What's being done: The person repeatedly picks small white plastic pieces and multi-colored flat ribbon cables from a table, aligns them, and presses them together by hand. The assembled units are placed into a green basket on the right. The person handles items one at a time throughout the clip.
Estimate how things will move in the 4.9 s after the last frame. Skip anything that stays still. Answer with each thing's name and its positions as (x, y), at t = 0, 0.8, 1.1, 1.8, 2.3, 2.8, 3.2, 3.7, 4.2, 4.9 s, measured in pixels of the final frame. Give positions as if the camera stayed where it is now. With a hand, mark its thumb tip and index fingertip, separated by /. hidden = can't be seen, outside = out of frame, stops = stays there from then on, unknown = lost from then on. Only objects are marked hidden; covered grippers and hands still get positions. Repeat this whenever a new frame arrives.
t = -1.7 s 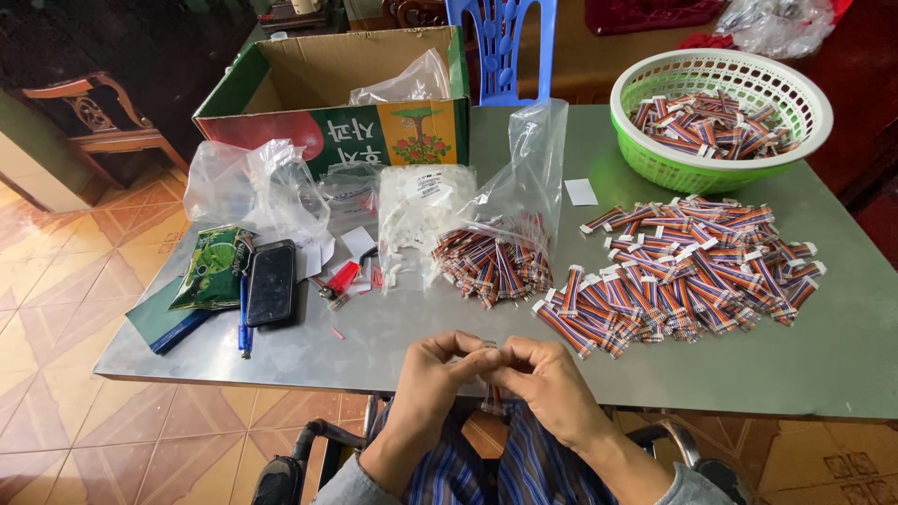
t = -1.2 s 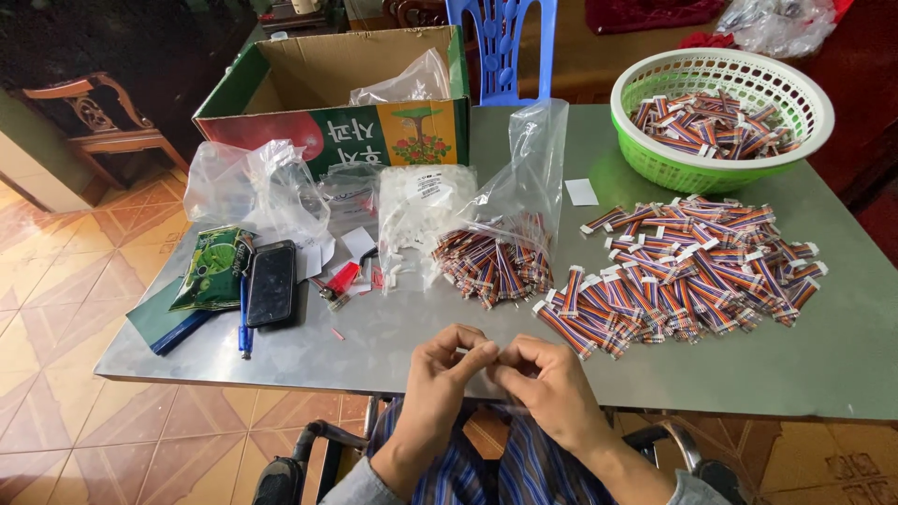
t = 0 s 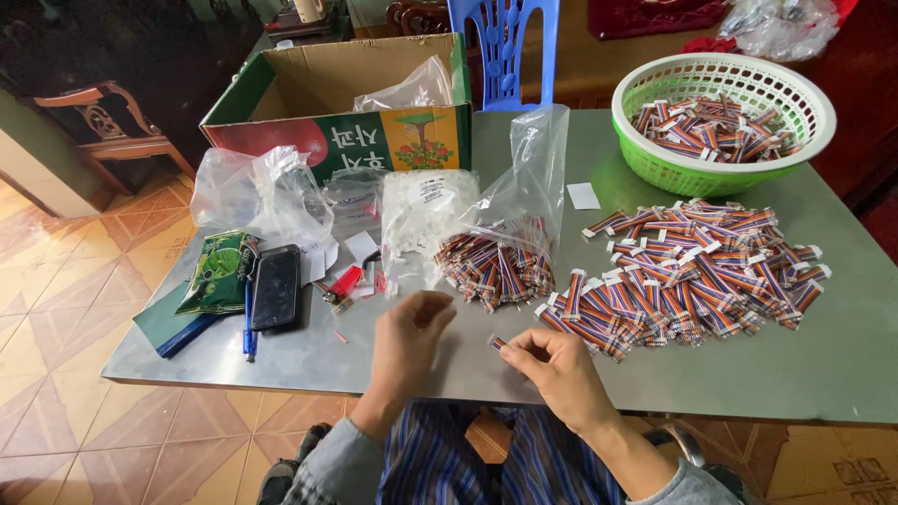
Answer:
left hand: (455, 311)/(452, 305) (478, 341)/(486, 336) (478, 342)/(488, 332) (487, 353)/(494, 344) (486, 361)/(492, 350) (486, 359)/(494, 349) (484, 366)/(493, 348) (489, 361)/(495, 347) (485, 361)/(493, 348) (486, 351)/(494, 343)

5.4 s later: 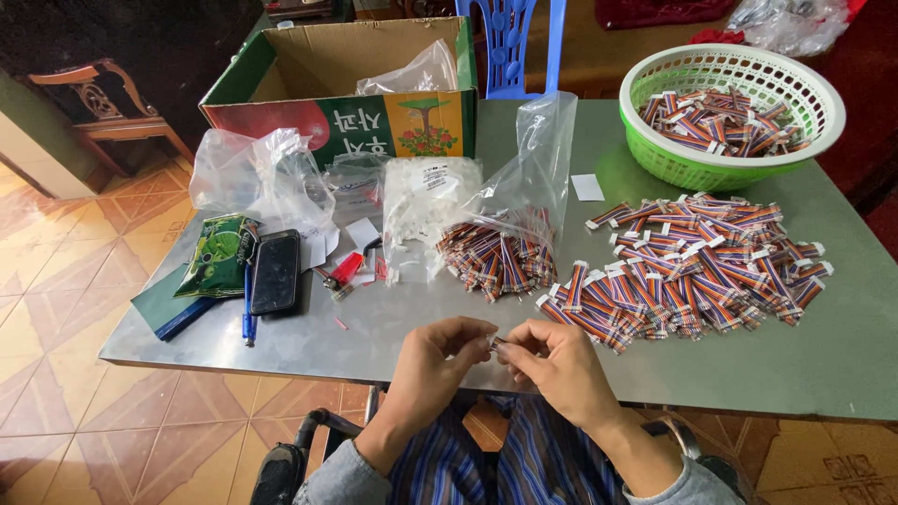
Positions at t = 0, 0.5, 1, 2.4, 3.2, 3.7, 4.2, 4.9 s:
multi-colored ribbon cable: (507, 346) (497, 351) (496, 349) (561, 312) (547, 318) (503, 346) (512, 341) (568, 318)
small white plastic connector: (492, 342) hidden hidden (547, 302) (531, 310) (514, 321) (497, 333) (540, 303)
multi-colored ribbon cable: hidden hidden hidden hidden (472, 289) (491, 332) (487, 321) (505, 327)
left hand: (489, 344)/(496, 333) (485, 337)/(488, 347) (486, 332)/(482, 354) (538, 278)/(499, 265) (470, 307)/(456, 293) (485, 333)/(482, 355) (484, 338)/(492, 347) (494, 355)/(482, 332)
right hand: (499, 348)/(501, 360) (492, 345)/(494, 360) (492, 343)/(490, 355) (546, 313)/(547, 326) (541, 322)/(537, 325) (493, 351)/(494, 361) (507, 340)/(510, 357) (492, 350)/(495, 357)

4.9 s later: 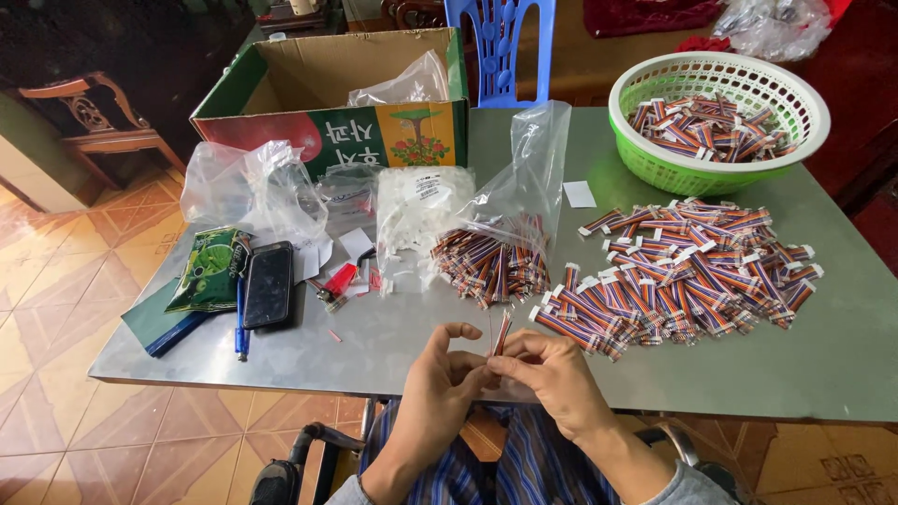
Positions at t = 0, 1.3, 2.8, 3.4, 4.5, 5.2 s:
multi-colored ribbon cable: (501, 338) (498, 368) (507, 343) (504, 347) (507, 353) (510, 355)
left hand: (491, 367)/(478, 343) (481, 395)/(480, 313) (420, 303)/(417, 292) (401, 306)/(387, 309) (483, 342)/(489, 335) (485, 349)/(494, 339)
right hand: (488, 361)/(492, 368) (491, 357)/(489, 360) (502, 345)/(503, 357) (500, 352)/(503, 364) (501, 355)/(497, 362) (503, 355)/(509, 376)

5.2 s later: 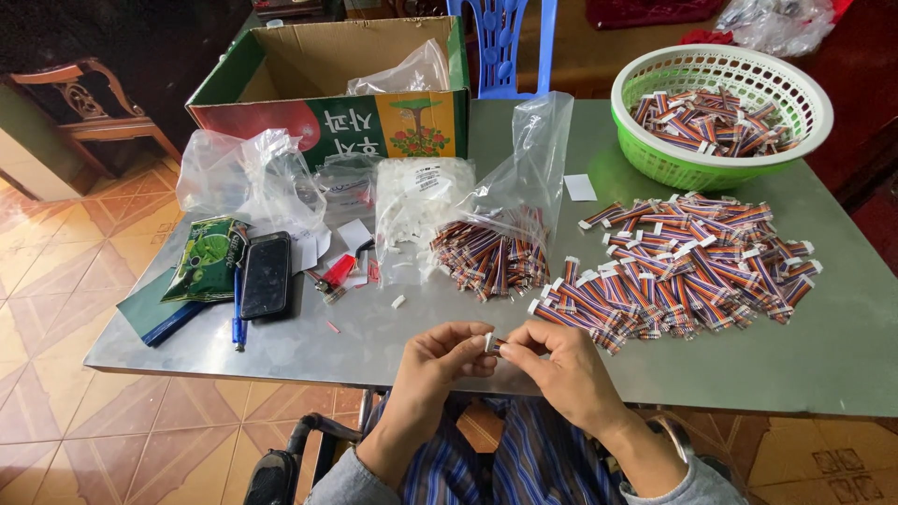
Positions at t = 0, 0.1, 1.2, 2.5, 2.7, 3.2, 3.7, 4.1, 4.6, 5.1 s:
multi-colored ribbon cable: (508, 348) (508, 348) (507, 350) (496, 353) (496, 353) (491, 350) (498, 345) (526, 330) (553, 310) (529, 325)
small white plastic connector: (488, 342) (488, 344) (489, 346) (486, 351) hidden hidden hidden (515, 320) (540, 299) (509, 315)
left hand: (483, 341)/(492, 332) (484, 341)/(493, 333) (480, 349)/(491, 338) (480, 337)/(481, 354) (483, 340)/(487, 354) (480, 332)/(477, 357) (484, 331)/(484, 351) (513, 314)/(507, 328) (496, 282)/(491, 286) (490, 311)/(501, 311)
right hand: (501, 347)/(507, 368) (502, 349)/(511, 369) (493, 351)/(499, 370) (489, 349)/(491, 362) (490, 348)/(495, 366) (484, 351)/(488, 362) (487, 349)/(490, 363) (518, 327)/(525, 357) (541, 309)/(546, 335) (517, 329)/(518, 338)

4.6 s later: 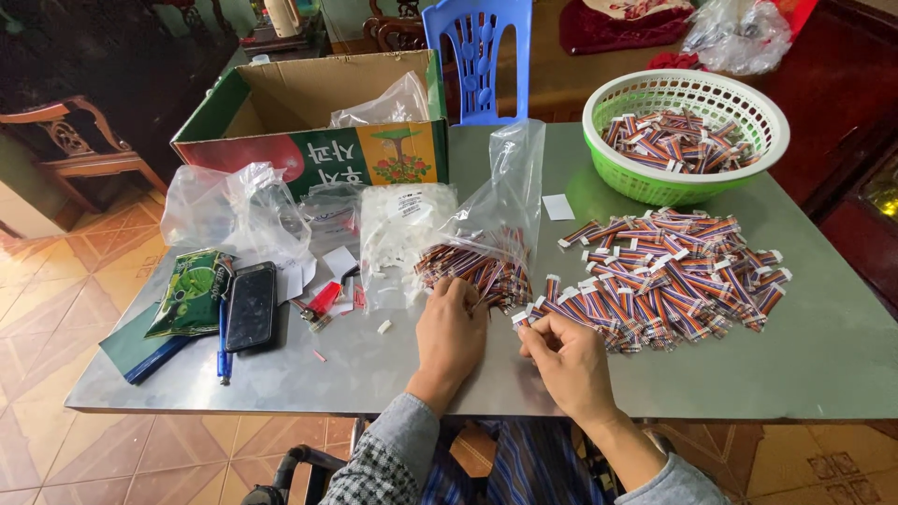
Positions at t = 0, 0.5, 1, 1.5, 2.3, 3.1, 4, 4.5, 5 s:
multi-colored ribbon cable: (533, 328) (511, 345) (502, 351) (575, 294) hidden hidden hidden hidden hidden
small white plastic connector: (521, 318) (491, 335) (487, 343) hidden hidden hidden hidden hidden hidden
multi-colored ribbon cable: hidden (470, 310) (473, 319) (446, 329) (472, 360) (478, 393) (491, 409) (467, 382) (486, 363)
small white plastic connector: (383, 325) (383, 325) (383, 325) (383, 325) (383, 325) (383, 325) (383, 325) (383, 325) (410, 334)
left hand: (478, 304)/(473, 307) (472, 333)/(483, 332) (479, 346)/(482, 351) (450, 351)/(434, 336) (471, 384)/(446, 360) (472, 413)/(466, 381) (477, 375)/(478, 377) (461, 359)/(463, 376) (385, 331)/(384, 330)
right hand: (522, 329)/(528, 354) (500, 350)/(501, 358) (489, 355)/(490, 368) (568, 294)/(577, 300) (465, 386)/(467, 386) (468, 379)/(475, 390) (471, 392)/(490, 406) (462, 373)/(456, 382) (482, 363)/(491, 382)

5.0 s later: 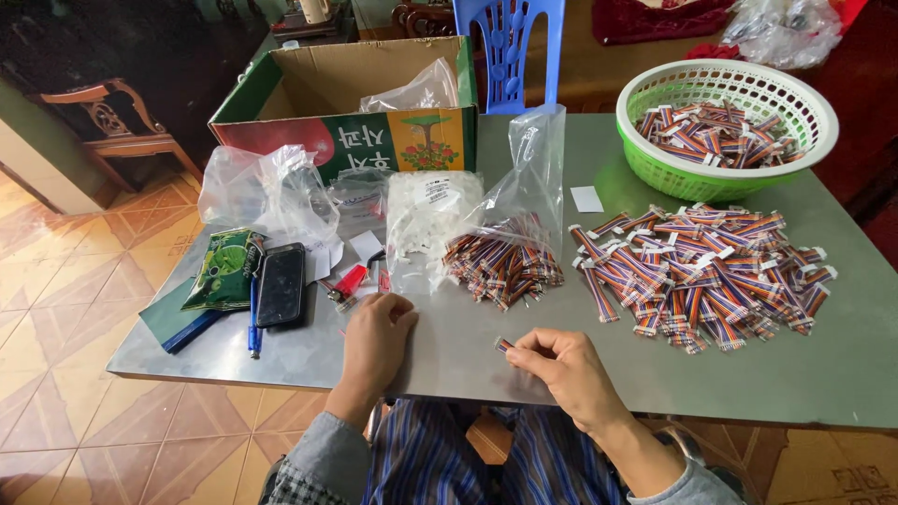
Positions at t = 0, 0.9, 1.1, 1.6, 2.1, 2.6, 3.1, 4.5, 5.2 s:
small white plastic connector: (436, 319) (492, 339) (493, 341) (498, 350) (498, 355) (496, 353) (493, 351) hidden hidden
left hand: (411, 315)/(410, 315) (487, 335)/(496, 330) (489, 337)/(496, 331) (494, 349)/(501, 342) (493, 358)/(500, 349) (489, 350)/(499, 349) (490, 350)/(497, 345) (490, 346)/(491, 362) (481, 337)/(482, 358)
right hand: (507, 351)/(517, 370) (508, 352)/(508, 364) (507, 352)/(507, 364) (510, 358)/(517, 379) (510, 362)/(515, 379) (505, 354)/(504, 370) (499, 361)/(504, 374) (498, 351)/(499, 368) (489, 353)/(493, 366)

